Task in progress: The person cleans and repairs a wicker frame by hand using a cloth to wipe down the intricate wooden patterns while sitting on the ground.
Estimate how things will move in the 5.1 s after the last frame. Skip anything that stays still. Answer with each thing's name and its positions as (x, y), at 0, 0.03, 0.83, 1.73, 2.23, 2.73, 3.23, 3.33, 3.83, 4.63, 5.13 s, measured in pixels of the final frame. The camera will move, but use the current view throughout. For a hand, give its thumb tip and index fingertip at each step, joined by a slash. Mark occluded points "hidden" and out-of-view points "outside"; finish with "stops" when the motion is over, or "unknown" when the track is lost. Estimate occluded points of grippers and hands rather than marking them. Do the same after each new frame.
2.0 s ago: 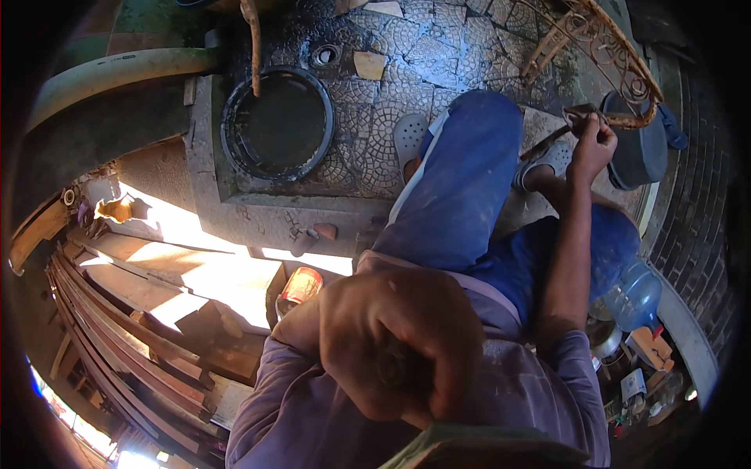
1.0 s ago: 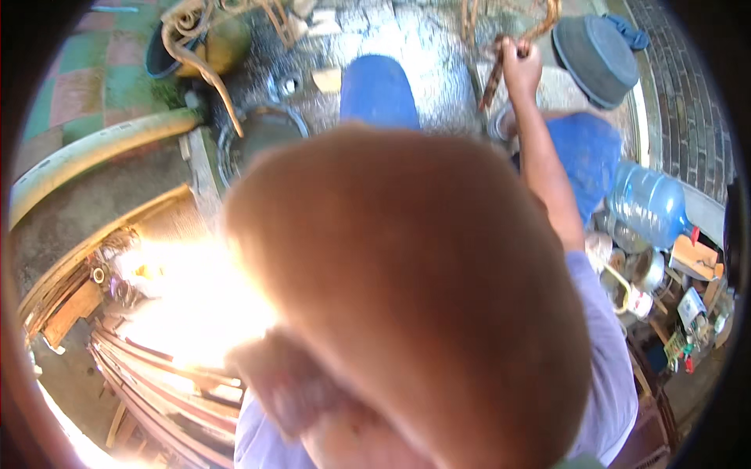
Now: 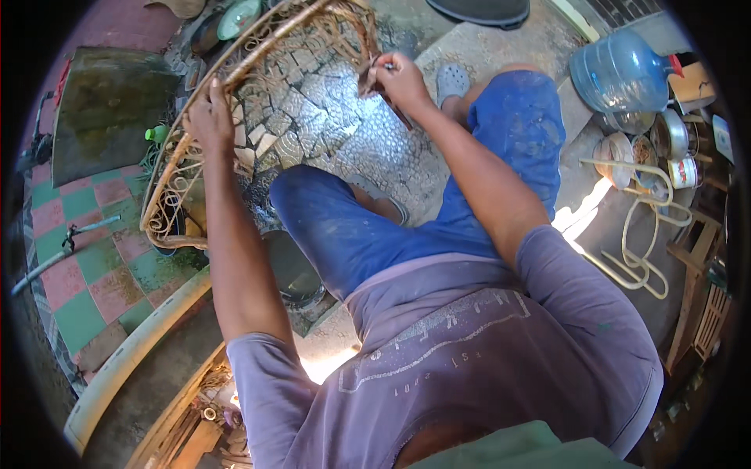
rusty ornate scrollwork frame: (241, 76) (245, 73) (241, 68) (235, 70) (257, 55) (250, 59) (243, 63) (238, 68) (243, 65) (236, 73) (229, 98)
brown wiping cloth: (370, 77) (373, 76) (387, 105) (402, 115) (397, 98) (391, 80) (416, 115) (406, 110) (397, 93) (389, 38) (237, 85)
small brown-handled scraper: (385, 67) (393, 66) hidden hidden hidden hidden hidden hidden hidden hidden (242, 114)
left hand: (215, 78)/(212, 77) (218, 77)/(215, 78) (217, 66)/(213, 71) (217, 61)/(209, 66) (199, 73)/(190, 83) (191, 80)/(180, 88) (212, 62)/(206, 70) (213, 62)/(207, 70) (218, 67)/(212, 73) (213, 68)/(224, 61) (220, 75)/(242, 73)
right hand: (375, 72)/(381, 66) (381, 68)/(387, 63) (392, 99)/(401, 92) (402, 110)/(408, 107) (397, 103)/(396, 100) (389, 95)/(387, 90) (417, 108)/(419, 104) (408, 97)/(410, 92) (399, 91)/(395, 86) (405, 29)/(411, 18) (238, 65)/(233, 63)

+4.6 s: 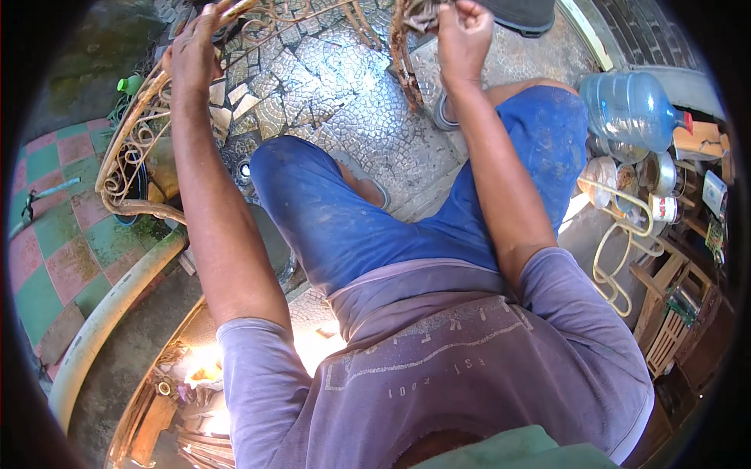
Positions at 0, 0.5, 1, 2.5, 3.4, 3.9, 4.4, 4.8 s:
rusty ornate scrollwork frame: (235, 18) (220, 46) (197, 53) (217, 41) (220, 45) (223, 43) (224, 37) (224, 35)
brown wiping cloth: (422, 14) (238, 29) (234, 17) (220, 14) (227, 12) stops
left hand: (209, 7)/(223, 2) (218, 15)/(242, 19) (215, 15)/(221, 15) (186, 10)/(197, 15) (195, 3)/(201, 13) stops
right hand: (444, 9)/outside (247, 4)/(241, 1) (237, 61)/(233, 28) (403, 106)/(405, 99) (396, 106)/(408, 96) (393, 110)/(410, 101) (398, 117)/(402, 116) (395, 99)/(393, 98)

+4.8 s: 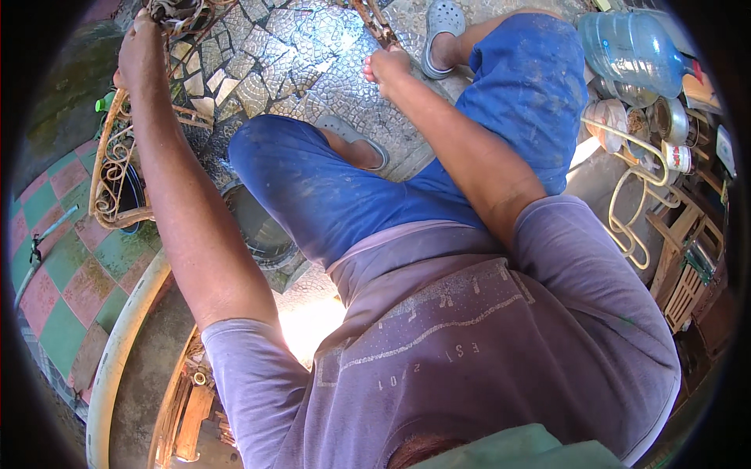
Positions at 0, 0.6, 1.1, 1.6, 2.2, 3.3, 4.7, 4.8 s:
rusty ornate scrollwork frame: (176, 35) (176, 36) (125, 137) (125, 138) (124, 142) (120, 174) (191, 30) (188, 33)
brown wiping cloth: (176, 11) (177, 12) (181, 13) (183, 13) hidden hidden (202, 3) (206, 5)
small brown-handled scraper: hidden hidden hidden hidden hidden (370, 43) (258, 14) (189, 21)
left hand: (141, 17)/(145, 22) (143, 14)/(145, 23) (144, 11)/(148, 20) (145, 14)/(149, 22) (143, 12)/(149, 19) (153, 8)/(159, 14) (162, 7)/(170, 6) (165, 11)/(177, 11)
right hand: (374, 55)/(372, 54) (391, 52)/(397, 38) (393, 48)/(396, 37) (390, 43)/(390, 26) (383, 45)/(382, 28) (409, 60)/(381, 50) (287, 23)/(280, 13) (224, 13)/(213, 1)

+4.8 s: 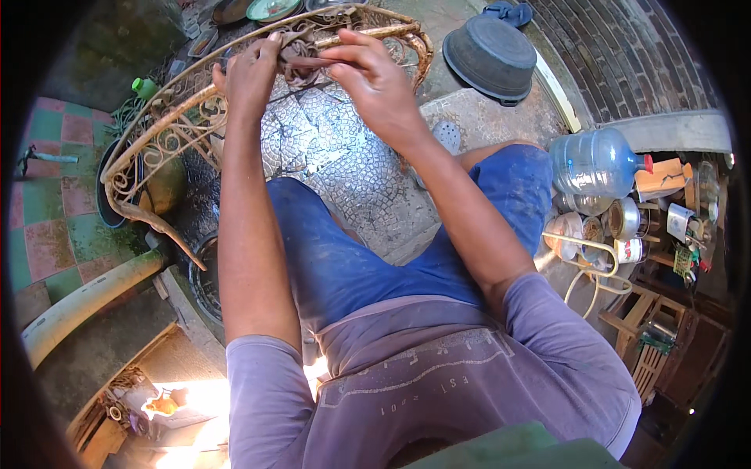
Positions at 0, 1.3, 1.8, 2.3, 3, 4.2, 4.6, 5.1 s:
rusty ornate scrollwork frame: (276, 70) (282, 69) (277, 63) (287, 53) (285, 62) (288, 66) (289, 63) (295, 66)
brown wiping cloth: (300, 56) (324, 43) (371, 43) (425, 44) (401, 46) (392, 47) (397, 68) (405, 36)
small brown-handled scraper: (307, 62) (286, 51) (281, 43) (276, 42) stops
left hand: (276, 38)/(274, 44) (255, 46)/(254, 60) (258, 34)/(240, 61) (256, 39)/(234, 54) (255, 42)/(236, 57) (259, 44)/(239, 60) stops
right hand: (335, 74)/(330, 59) (350, 26)/(352, 16) (439, 30)/(437, 21) (505, 33)/(505, 25) (416, 61)/(416, 41) (388, 57)/(398, 55) (403, 48)/(397, 48) (413, 49)/(411, 33)

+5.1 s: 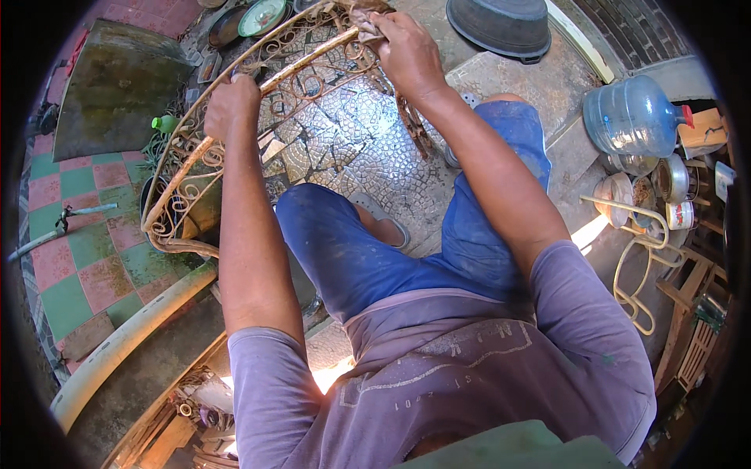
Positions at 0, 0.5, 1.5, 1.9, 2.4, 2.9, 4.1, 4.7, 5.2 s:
rusty ornate scrollwork frame: (279, 84) (279, 82) (251, 112) (253, 107) (244, 110) (245, 103) (237, 119) (244, 111) (241, 127)
brown wiping cloth: (370, 26) (434, 38) (418, 52) (421, 49) (402, 12) (406, 1) (341, 10) (313, 56) (295, 81)
left hand: (238, 79)/(226, 96) (236, 75)/(226, 93) (135, 235)/(143, 229) (151, 216)/(147, 215) (167, 229)/(166, 225) (168, 230)/(172, 224) (189, 242)/(193, 246) stops
right hand: (382, 36)/(376, 20) (423, 40)/(423, 32) (400, 58)/(412, 46) (404, 55)/(412, 46) (390, 18)/(401, 13) (402, 4)/(405, 3) (334, 16)/outside (327, 54)/(319, 45) (305, 88)/(297, 76)

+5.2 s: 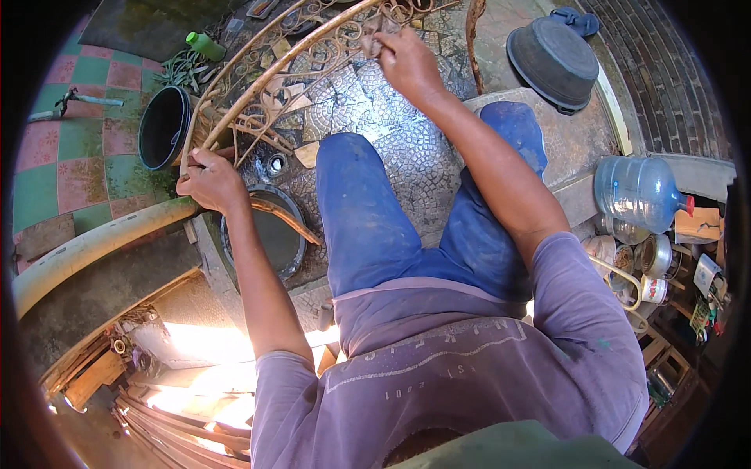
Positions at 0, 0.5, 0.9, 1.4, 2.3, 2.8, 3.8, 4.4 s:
rusty ornate scrollwork frame: (299, 59) (302, 58) (321, 55) (276, 86) (279, 85) (274, 93) (311, 66) (303, 42)
brown wiping cloth: (377, 38) (409, 13) (263, 100) (292, 64) (257, 103) (222, 142) (433, 3) (441, 49)
small brown-handled scraper: hidden hidden hidden hidden (206, 158) (220, 175) (224, 188) (209, 165)
left hand: (197, 147)/(191, 158) (202, 150)/(199, 159) (208, 152)/(205, 156) (197, 163)/(190, 155) (187, 176)/(192, 162) (184, 190)/(187, 173) (186, 199)/(187, 181) (175, 167)/(180, 158)
right hand: (384, 48)/(379, 34) (412, 0)/outside (281, 89)/(267, 85) (296, 59)/(288, 51) (276, 91)/(250, 100) (235, 129)/(214, 134) (433, 1)/outside (446, 30)/(444, 25)

